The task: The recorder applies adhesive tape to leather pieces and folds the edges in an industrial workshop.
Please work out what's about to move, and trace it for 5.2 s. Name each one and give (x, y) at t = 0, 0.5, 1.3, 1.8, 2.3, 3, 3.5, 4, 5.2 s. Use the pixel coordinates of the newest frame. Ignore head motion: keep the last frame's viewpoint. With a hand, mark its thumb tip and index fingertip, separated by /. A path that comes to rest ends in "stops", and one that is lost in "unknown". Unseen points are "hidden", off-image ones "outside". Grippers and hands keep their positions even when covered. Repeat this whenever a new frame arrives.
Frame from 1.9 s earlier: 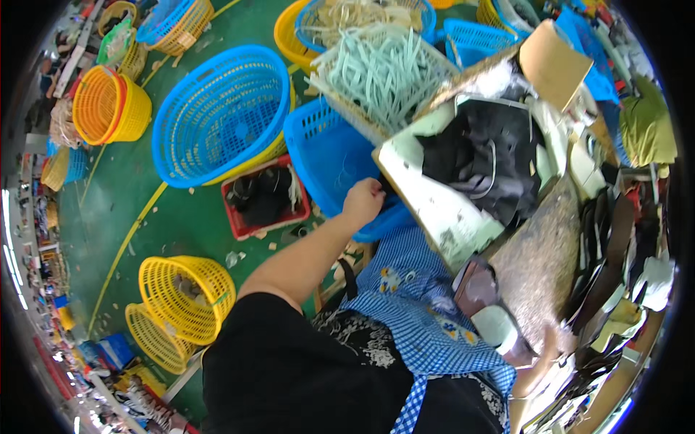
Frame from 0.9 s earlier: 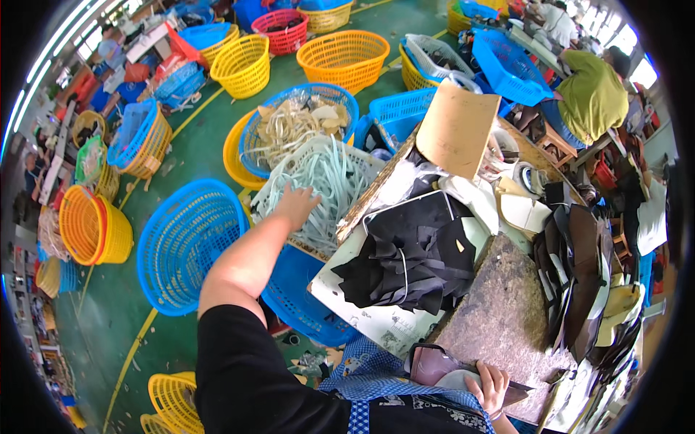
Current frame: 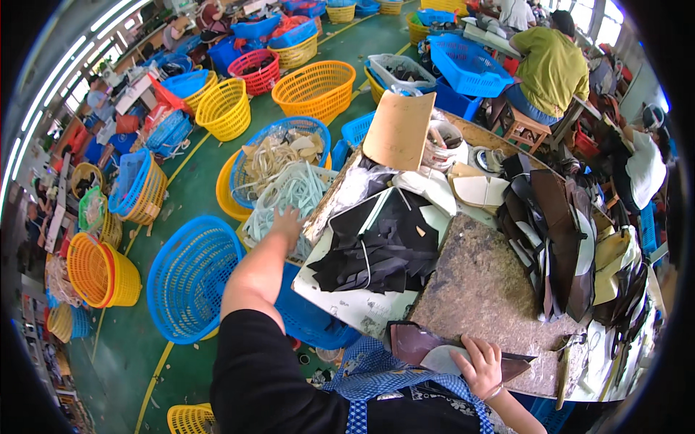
bunch of pale blue strips: (291, 201) (283, 195) (492, 187) (471, 231) stops
brown leather piece with black lining: (445, 356) (441, 353) (488, 358) (495, 342) (485, 351) (488, 352) (485, 349) (479, 350) (510, 347)
pale blue tape strip: hidden hidden hidden hidden (482, 178) (486, 360) (477, 357) (468, 354) (513, 361)
left hand: (291, 242)/(301, 223) (269, 185)/(266, 170) (472, 169)/(477, 127) (430, 209)/(431, 201) (478, 191)/(477, 183) (473, 354)/(469, 352) (460, 355)/(452, 350) (433, 339)/(423, 335) (494, 355)/(491, 348)
right hand: (457, 377)/(452, 352) (458, 370)/(447, 351) (511, 374)/(513, 354) (482, 383)/(486, 365) (471, 391)/(482, 369) (499, 365)/(505, 361) (484, 385)/(486, 368) (485, 381)/(486, 361) (522, 362)/(523, 356)

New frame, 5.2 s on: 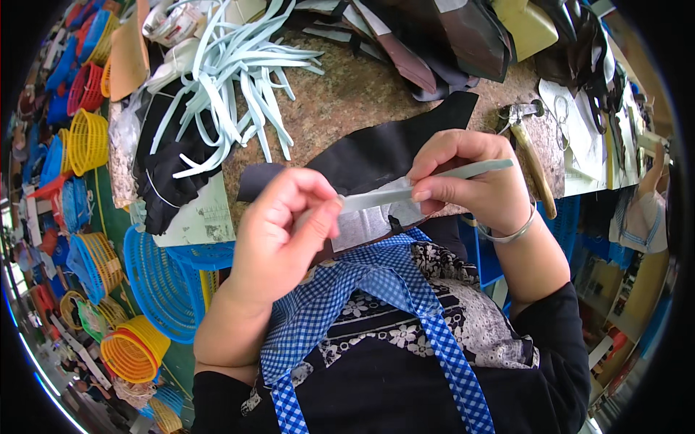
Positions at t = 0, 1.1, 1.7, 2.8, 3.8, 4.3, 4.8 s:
brown leather piece with black lining: (367, 174) (362, 182) (368, 176) (395, 173) (385, 199) (371, 200) (339, 209)
pale blue tape strip: (391, 194) (345, 202) (373, 189) (399, 181) hidden hidden hidden
left hand: (337, 201)/(331, 191) (304, 208)/(303, 206) (392, 242)/(395, 206) (395, 161)/(383, 135) (354, 200)/(365, 171) (336, 199)/(356, 190) (287, 207)/(308, 195)
right hand: (414, 187)/(412, 177) (386, 226)/(364, 200) (404, 193)/(420, 160) (460, 200)/(452, 163) (427, 218)/(429, 178) (426, 218)/(418, 207) (352, 225)/(349, 203)

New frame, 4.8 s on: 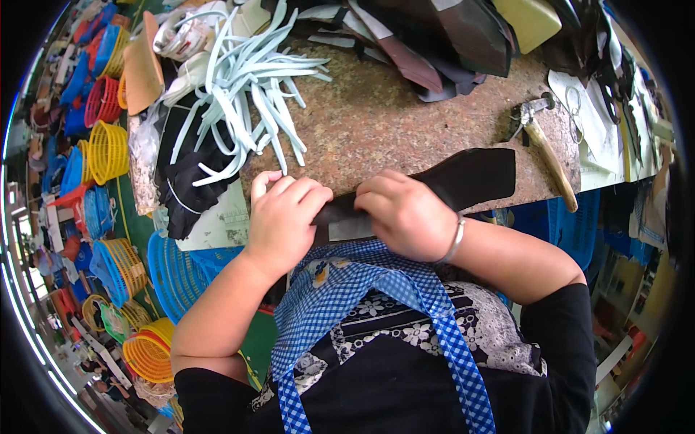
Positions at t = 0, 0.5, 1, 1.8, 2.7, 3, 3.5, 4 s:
brown leather piece with black lining: (353, 212) (374, 203) (384, 203) (382, 201) (174, 178) (165, 174) stops
brown leather piece with black lining: hidden hidden hidden hidden outside outside (328, 48) (380, 189)
left hand: (303, 211)/(323, 199) (285, 217)/(295, 201) (259, 222)/(267, 198) (367, 244)/(386, 222) (162, 168)/(148, 168) (148, 191)/(135, 187) (223, 102)/(207, 98) (189, 51)/(194, 46)
right hand: (366, 226)/(361, 205) (357, 245)/(333, 220) (339, 244)/(332, 229) (407, 233)/(399, 215) (365, 14)/outside outside (415, 106)/(418, 70) (410, 240)/(400, 227)

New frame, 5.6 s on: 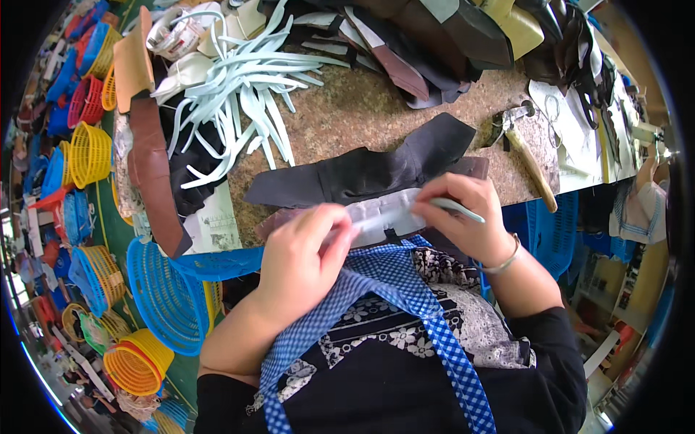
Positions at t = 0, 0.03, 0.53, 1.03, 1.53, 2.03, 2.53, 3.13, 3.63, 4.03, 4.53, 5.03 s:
brown leather piece with black lining: (369, 193) (369, 193) (368, 189) (361, 195) (369, 189) (370, 193) (392, 183) (377, 208) (365, 213) (364, 209) (343, 221) (362, 216)
pale blue tape strip: (391, 215) (386, 204) (369, 204) (345, 212) (370, 203) (372, 202) (395, 188) (312, 212) (312, 212) hidden hidden hidden
left hand: (353, 227)/(345, 223) (355, 218)/(345, 214) (346, 210)/(334, 206) (305, 215)/(294, 223) (394, 251)/(402, 220) (396, 258)/(391, 221) (396, 180)/(389, 159) (413, 237)/(408, 222) (401, 246)/(399, 229) (327, 206)/(330, 200) (291, 221)/(308, 208) (277, 227)/(289, 215)
right hand: (410, 211)/(417, 201) (410, 205)/(419, 192) (394, 214)/(394, 196) (378, 234)/(357, 212) (402, 202)/(415, 174) (445, 179)/(463, 162) (455, 203)/(451, 179) (466, 182)/(481, 177) (438, 235)/(447, 177) (383, 238)/(378, 207) (381, 271)/(362, 216) (356, 255)/(335, 238)

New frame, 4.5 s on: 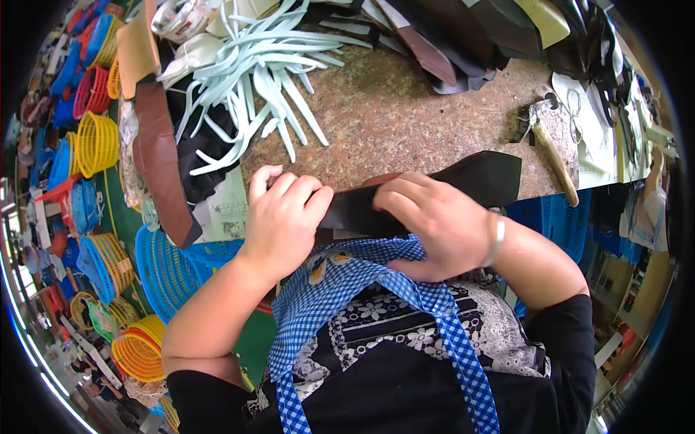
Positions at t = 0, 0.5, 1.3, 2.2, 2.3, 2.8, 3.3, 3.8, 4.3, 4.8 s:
brown leather piece with black lining: (364, 208) (385, 203) (385, 203) (381, 199) (381, 196) (383, 197) (381, 203) (389, 199) (174, 127) (153, 151)
left hand: (307, 207)/(326, 193) (293, 213)/(305, 200) (381, 246)/(387, 217) (410, 224)/(405, 215) (412, 222)/(407, 212) (410, 217)/(405, 208) (407, 224)/(400, 211) (385, 242)/(398, 223) (173, 165)/(139, 131) (196, 124)/(183, 110)
right hand: (401, 262)/(385, 204) (376, 244)/(354, 226) (429, 231)/(411, 196) (427, 214)/(422, 180) (428, 210)/(422, 180) (432, 204)/(425, 187) (428, 210)/(420, 189) (418, 243)/(405, 217) (373, 119)/(398, 91) unknown

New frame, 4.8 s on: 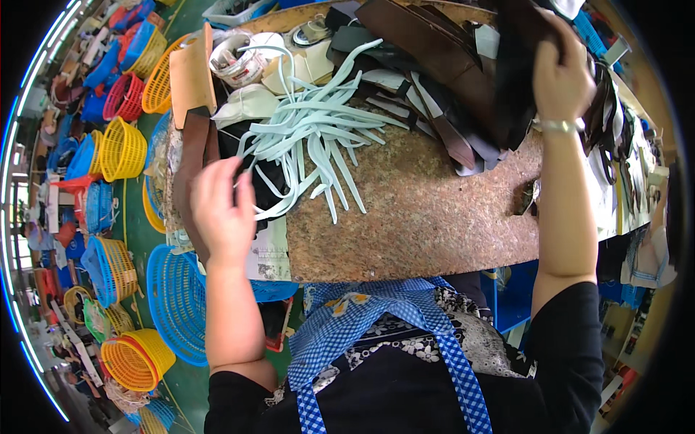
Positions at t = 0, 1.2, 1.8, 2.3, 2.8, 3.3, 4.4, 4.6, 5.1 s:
bunch of pale blue strips: (308, 125) (295, 131) (309, 126) stops
brown leather piece with black lining: (519, 65) (414, 241) (414, 241) (414, 241) (411, 238) (407, 231) (406, 230) (406, 230) (410, 227)
pale blue tape strip: hidden (161, 40) (432, 83) (428, 273) (411, 248) (397, 242) (407, 239) (409, 239) (443, 246)
left hand: (244, 176)/(234, 161) (153, 38)/(165, 22) (322, 97)/(319, 78) (403, 288)/(397, 265) (390, 247)/(382, 243) (379, 243)/(367, 241) (416, 282)/(424, 257) (416, 280)/(425, 255) (444, 245)/(448, 229)
right hand: (541, 36)/(544, 12) (302, 166)/(302, 127) (443, 47)/(425, 65) (441, 267)/(437, 266) (430, 248)/(436, 235) (418, 274)/(413, 255) (467, 245)/(467, 241) (470, 249)/(471, 244) (455, 250)/(464, 227)

